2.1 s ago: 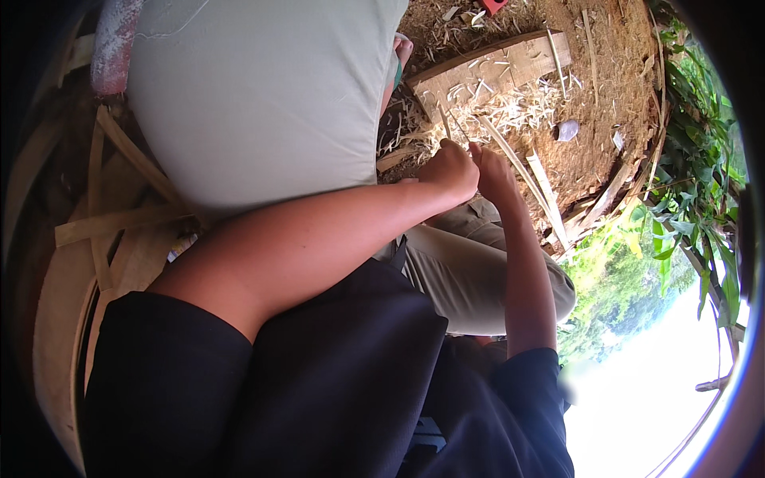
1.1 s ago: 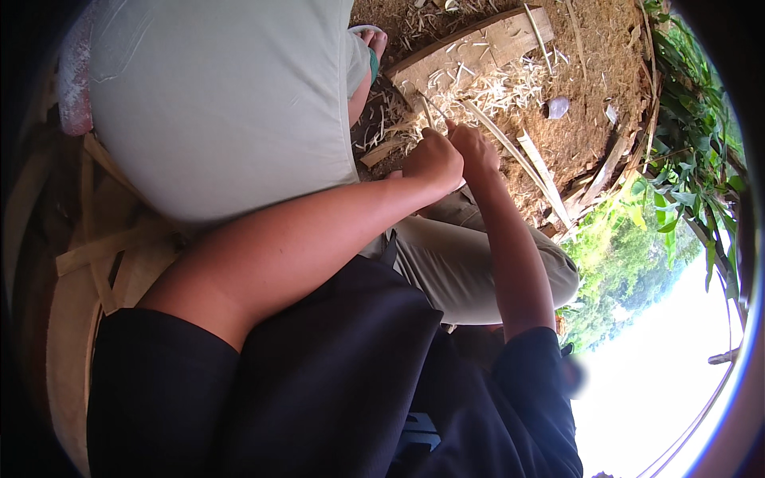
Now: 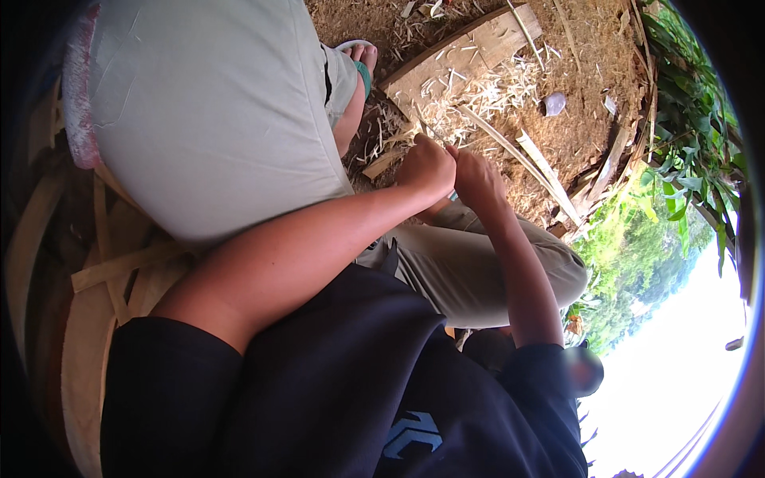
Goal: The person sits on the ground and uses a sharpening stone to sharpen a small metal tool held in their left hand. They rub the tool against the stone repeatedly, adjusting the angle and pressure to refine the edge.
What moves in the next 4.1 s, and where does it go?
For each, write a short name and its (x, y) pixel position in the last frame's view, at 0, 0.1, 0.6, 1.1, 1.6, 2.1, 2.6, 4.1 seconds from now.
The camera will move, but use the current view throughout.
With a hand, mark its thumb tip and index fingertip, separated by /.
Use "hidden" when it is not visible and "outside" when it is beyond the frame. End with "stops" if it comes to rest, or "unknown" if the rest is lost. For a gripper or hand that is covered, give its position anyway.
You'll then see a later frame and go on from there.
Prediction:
curved knife with wooden handle: (448, 146) (445, 143) (475, 111) (453, 116) (451, 112) (449, 165) (436, 160) (450, 138)
left hand: (439, 149)/(424, 152) (440, 149)/(424, 150) (440, 150)/(424, 153) (438, 154)/(416, 156) (416, 155)/(407, 171) (411, 146)/(409, 170) (405, 138)/(412, 160) (417, 149)/(424, 168)
right hand: (451, 149)/(460, 168) (446, 144)/(456, 164) (471, 120)/(469, 141) (432, 126)/(430, 138) (428, 121)/(429, 136) (453, 180)/(458, 198) (439, 171)/(443, 192) (448, 150)/(453, 170)

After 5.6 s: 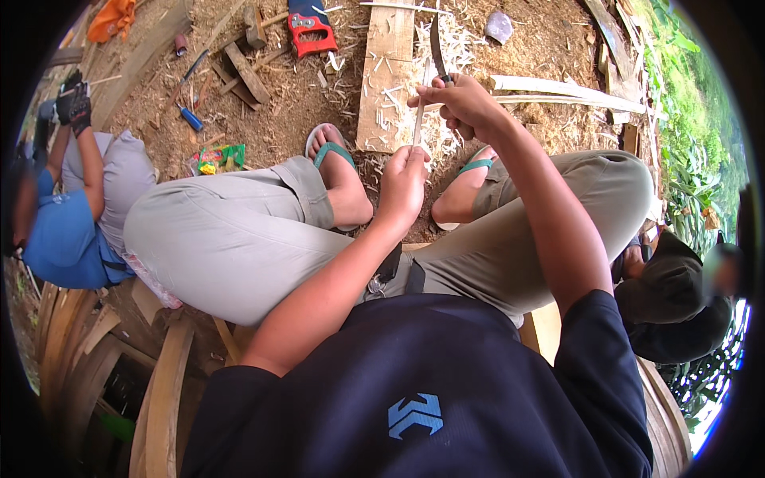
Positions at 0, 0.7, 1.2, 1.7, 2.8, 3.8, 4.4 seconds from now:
curved knife with wooden handle: (443, 75) (478, 56) (479, 54) (479, 55) (475, 50) (396, 88) (397, 94)
thin whittled wooden stick: (418, 123) (420, 109) (420, 108) (418, 106) (418, 106) (372, 92) (351, 78)
thin whittled wooden stick: (404, 6) (404, 6) (404, 6) (404, 6) (404, 6) (404, 6) outside
left hand: (417, 149)/(427, 163) (413, 140)/(428, 145) (409, 148)/(427, 146) (405, 140)/(423, 147) (406, 143)/(419, 152) (383, 113)/(391, 118) (372, 102)/(377, 104)
right hand: (418, 91)/(416, 104) (425, 60)/(451, 72) (427, 59)/(452, 68) (425, 59)/(451, 70) (428, 68)/(447, 70) (414, 83)/(426, 75) (410, 9)/(406, 7)

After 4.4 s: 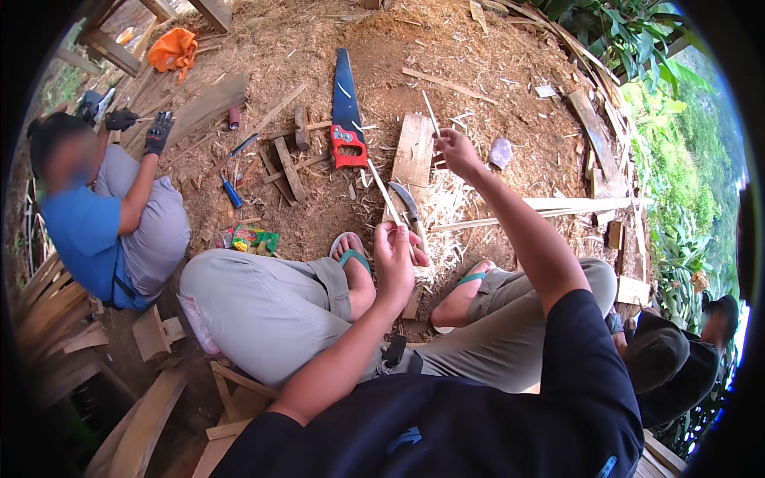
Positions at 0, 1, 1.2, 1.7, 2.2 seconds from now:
thin whittled wooden stick: (387, 201) (419, 197) (415, 196) (396, 187) (403, 193)
thin whittled wooden stick: (434, 122) (459, 197) (448, 199) (415, 200) (451, 200)
left hand: (401, 225)/(404, 226) (420, 219)/(429, 214) (416, 216)/(424, 213) (407, 208)/(409, 208) (412, 213)/(412, 208)
right hand: (437, 139)/(434, 135) (457, 199)/(443, 202) (449, 207)/(433, 208) (439, 221)/(423, 220) (457, 203)/(439, 200)

